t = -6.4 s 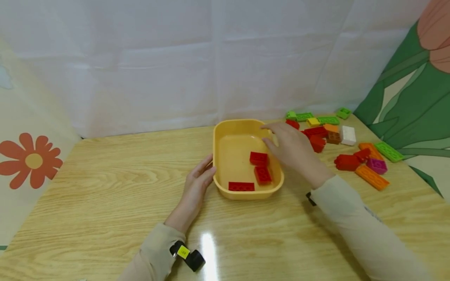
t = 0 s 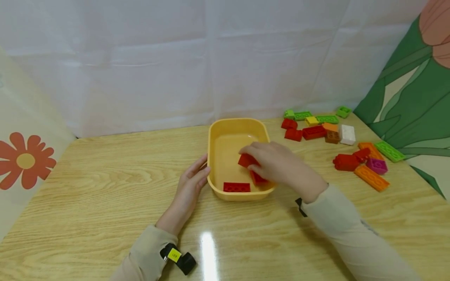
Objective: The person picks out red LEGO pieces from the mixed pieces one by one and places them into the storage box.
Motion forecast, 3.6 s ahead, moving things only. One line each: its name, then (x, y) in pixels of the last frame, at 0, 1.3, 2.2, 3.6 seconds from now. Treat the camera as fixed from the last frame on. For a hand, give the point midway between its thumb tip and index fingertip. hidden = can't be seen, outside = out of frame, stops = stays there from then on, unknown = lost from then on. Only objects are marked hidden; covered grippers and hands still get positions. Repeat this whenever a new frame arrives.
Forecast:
tall red LEGO block: (247, 161) (239, 170) (238, 173) (241, 173)
right hand: (254, 162) (246, 173) (245, 173) (285, 142)

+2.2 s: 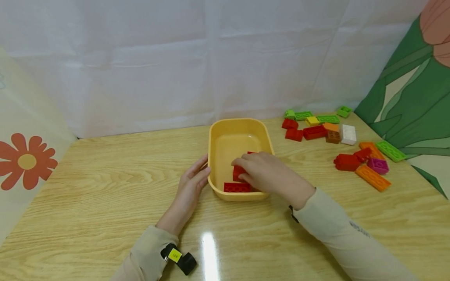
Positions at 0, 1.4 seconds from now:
right hand: (246, 173) (285, 142)

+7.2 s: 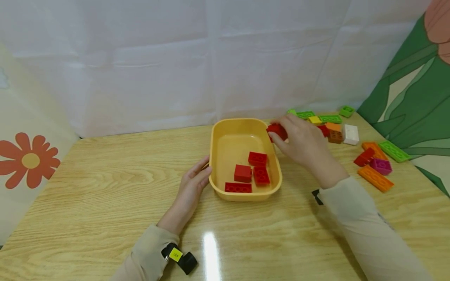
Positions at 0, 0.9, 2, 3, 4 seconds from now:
tall red LEGO block: (277, 132) (258, 140) (251, 152) (233, 160) (233, 160)
right hand: (280, 128) (263, 140) (257, 154) (258, 155) (271, 144)

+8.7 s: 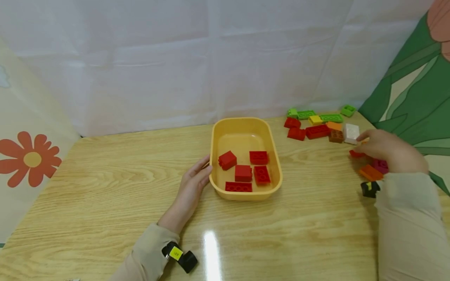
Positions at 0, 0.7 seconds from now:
red LEGO brick: (357, 154) (342, 131)
right hand: (368, 144) (346, 127)

